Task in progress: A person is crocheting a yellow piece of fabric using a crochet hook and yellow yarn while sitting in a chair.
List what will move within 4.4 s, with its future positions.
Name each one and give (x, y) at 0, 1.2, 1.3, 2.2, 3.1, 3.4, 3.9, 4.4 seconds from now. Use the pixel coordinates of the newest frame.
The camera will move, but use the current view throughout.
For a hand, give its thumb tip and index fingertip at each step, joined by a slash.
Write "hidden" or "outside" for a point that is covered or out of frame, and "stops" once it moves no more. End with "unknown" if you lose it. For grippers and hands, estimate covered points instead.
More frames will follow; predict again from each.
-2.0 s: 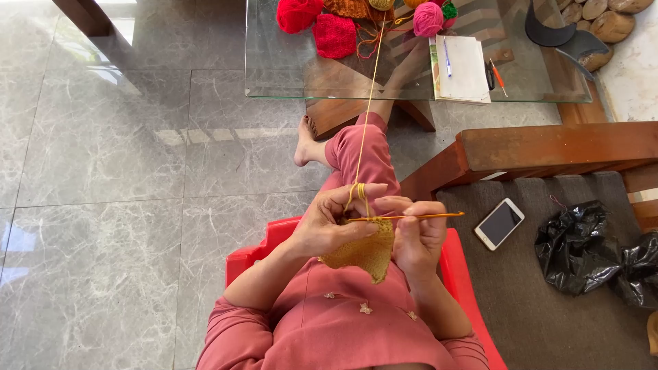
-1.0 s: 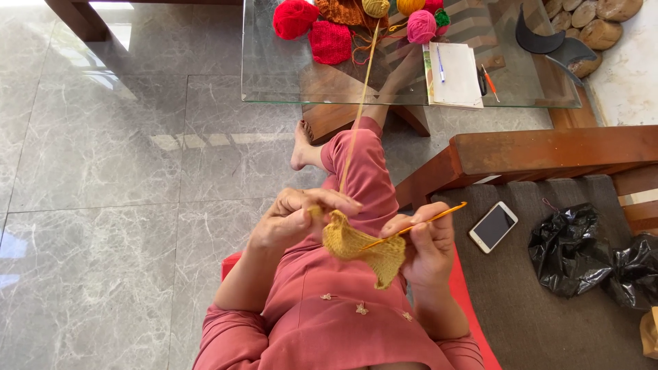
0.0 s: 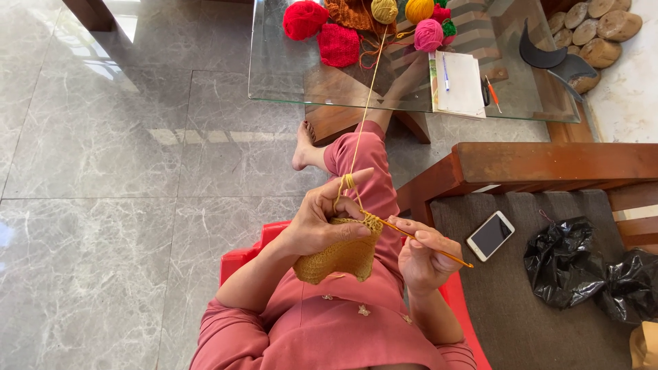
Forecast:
yellow crocheted fabric piece: (341, 254) (364, 244) (367, 240) (360, 251) (338, 252) (334, 252) (339, 261) (342, 259)
orange crochet hook: (422, 241) (414, 219) (418, 221) (415, 255) (426, 225) (429, 233) (382, 241) (430, 237)
left hand: (370, 237)/(368, 170) (371, 224)/(377, 216) (361, 208)/(362, 201) (379, 233)/(342, 149) (367, 242)/(370, 170) (366, 235)/(371, 174) (370, 241)/(366, 167) (369, 240)/(376, 176)
right hand: (416, 241)/(416, 238) (424, 220)/(423, 216) (429, 220)/(428, 216) (405, 250)/(409, 253) (430, 226)/(431, 222) (423, 233)/(426, 233) (381, 250)/(385, 256) (437, 240)/(435, 239)

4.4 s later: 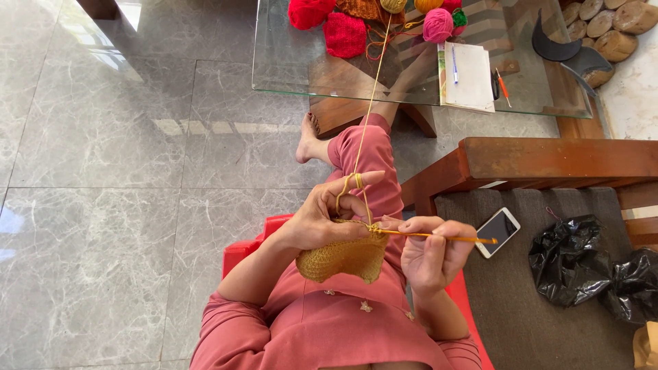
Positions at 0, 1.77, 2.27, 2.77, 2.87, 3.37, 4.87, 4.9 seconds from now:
yellow crocheted fabric piece: (343, 256) (520, 329) (528, 326) (525, 319) (523, 315) (510, 290) (399, 225) (398, 224)
orange crochet hook: (434, 235) outside outside (642, 340) (627, 336) hidden (446, 191) (442, 194)
left hand: (371, 237)/(379, 172) outside (574, 332)/(604, 356) (423, 328)/(410, 322) (341, 259)/(327, 243) (266, 98)/(279, 67) (375, 200)/(369, 229) (373, 193)/(373, 226)
right hand: (441, 239)/(439, 238) outside outside/(657, 350) (653, 346)/(648, 337) (644, 340)/(647, 330) (574, 252)/(563, 258) (449, 189)/(449, 185) (447, 191)/(446, 187)

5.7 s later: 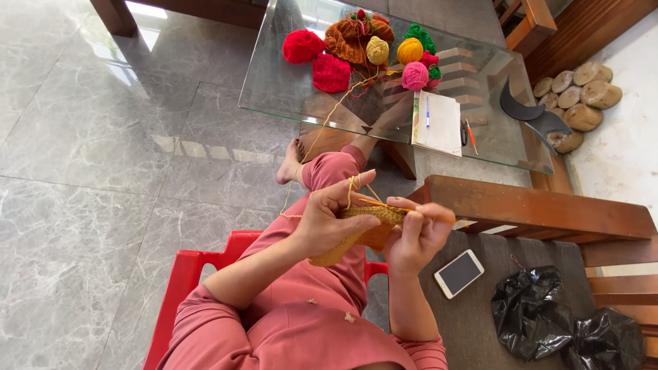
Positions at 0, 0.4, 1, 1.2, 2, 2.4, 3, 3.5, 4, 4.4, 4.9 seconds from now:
yellow crocheted fabric piece: (358, 232) (342, 246) (342, 246) (340, 252) (328, 260) (345, 251) (341, 248) (336, 249) (324, 265) (341, 252) (361, 234)
orange crochet hook: (403, 211) (395, 225) (409, 214) (409, 213) (419, 217) (405, 232) (392, 230) (414, 234) (416, 235) (413, 225) (417, 216)
left hand: (372, 222)/(367, 169) (369, 219)/(367, 170) (368, 227)/(370, 173) (368, 232)/(372, 171) (359, 235)/(377, 185) (370, 229)/(370, 176) (369, 217)/(363, 171) (361, 223)/(366, 180) (348, 233)/(364, 210) (367, 228)/(369, 197) (359, 211)/(366, 191)
right hand: (415, 212)/(420, 215) (388, 225)/(392, 232) (413, 216)/(417, 215) (416, 215)/(418, 213) (425, 221)/(427, 216) (402, 232)/(412, 231) (384, 231)/(390, 231) (413, 234)/(419, 235) (423, 237)/(428, 235) (410, 225)/(418, 227) (426, 217)/(428, 215)

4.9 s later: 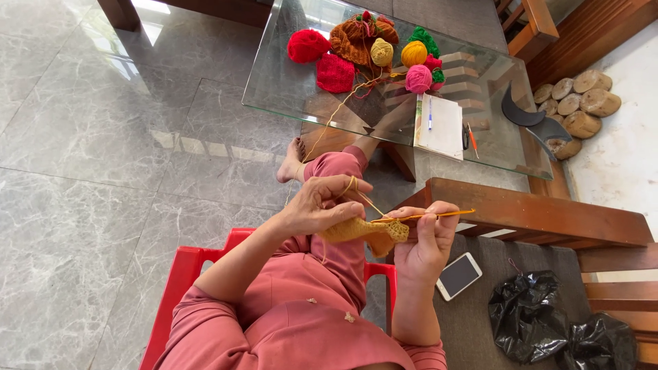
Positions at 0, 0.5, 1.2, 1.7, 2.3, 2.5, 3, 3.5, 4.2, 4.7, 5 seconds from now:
yellow crocheted fabric piece: (365, 232) (357, 239) (353, 245) (344, 240) (337, 241) (344, 227) (342, 244) (341, 255) (342, 242) (343, 247) (346, 258)
orange crochet hook: (422, 216) (418, 217) (421, 226) (422, 222) (421, 231) (411, 246) (388, 234) (420, 231) (386, 228) (426, 235) (415, 221)
left hand: (364, 210)/(372, 190) (344, 193)/(363, 177) (378, 246)/(372, 158) (364, 232)/(374, 162) (360, 229)/(375, 168) (365, 219)/(370, 167) (367, 228)/(364, 160) (361, 229)/(377, 171) (369, 227)/(361, 160) (362, 224)/(377, 178) (365, 228)/(381, 179)
right hand: (431, 217)/(432, 215) (424, 219)/(427, 217) (427, 230)/(429, 229) (431, 225)/(430, 221) (417, 231)/(419, 229) (401, 242)/(408, 240) (384, 238)/(390, 241) (424, 233)/(425, 235) (374, 230)/(380, 231) (428, 236)/(428, 234) (424, 223)/(424, 219)

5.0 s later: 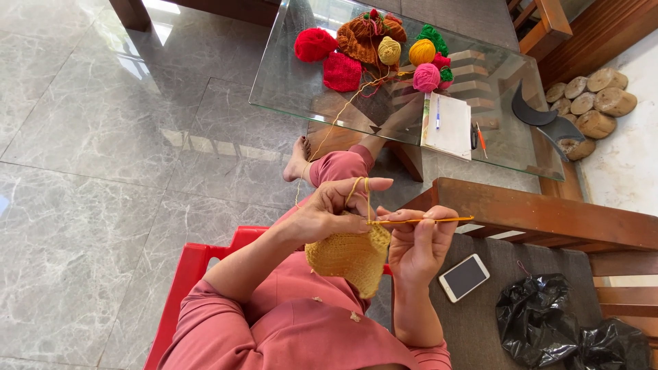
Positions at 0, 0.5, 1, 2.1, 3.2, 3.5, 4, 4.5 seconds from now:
yellow crocheted fabric piece: (350, 257) (378, 234) (369, 242) (376, 254) (396, 255) (402, 256) (387, 254) (384, 244)
orange crochet hook: (421, 221) (420, 217) (407, 222) (416, 231) (445, 224) (436, 233) (425, 234) (423, 216)
left hand: (370, 227)/(386, 178) (365, 213)/(368, 197) (339, 189)/(357, 202) (348, 192)/(360, 160) (336, 256)/(334, 233) (365, 231)/(377, 172) (368, 221)/(380, 180) (371, 220)/(385, 157)
right hand: (430, 223)/(430, 219) (429, 217)/(430, 215) (415, 222)/(416, 219) (426, 229)/(427, 228) (450, 220)/(451, 217) (443, 229)/(447, 228) (435, 230)/(435, 228) (431, 214)/(433, 211)

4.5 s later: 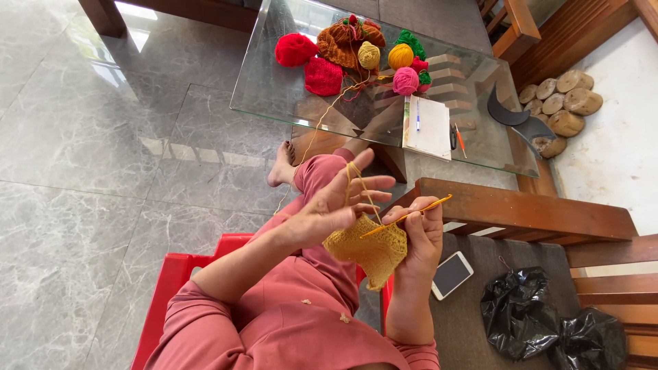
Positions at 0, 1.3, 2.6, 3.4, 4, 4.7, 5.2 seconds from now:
yellow crocheted fabric piece: (369, 247) (368, 251) (323, 262) (344, 241) (353, 245) (360, 240) (350, 231)
orange crochet hook: (406, 217) (421, 231) (422, 236) (399, 217) (415, 214) (406, 237) (416, 219)
left hand: (355, 223)/(366, 161) (379, 225)/(374, 170) (359, 246)/(387, 202) (374, 230)/(385, 186) (363, 211)/(383, 197) (372, 231)/(358, 157) (364, 232)/(372, 179)
right hand: (413, 215)/(416, 212) (417, 231)/(424, 235) (429, 241)/(427, 237) (407, 220)/(411, 218) (423, 216)/(419, 215) (401, 226)/(392, 232) (421, 226)/(417, 220)

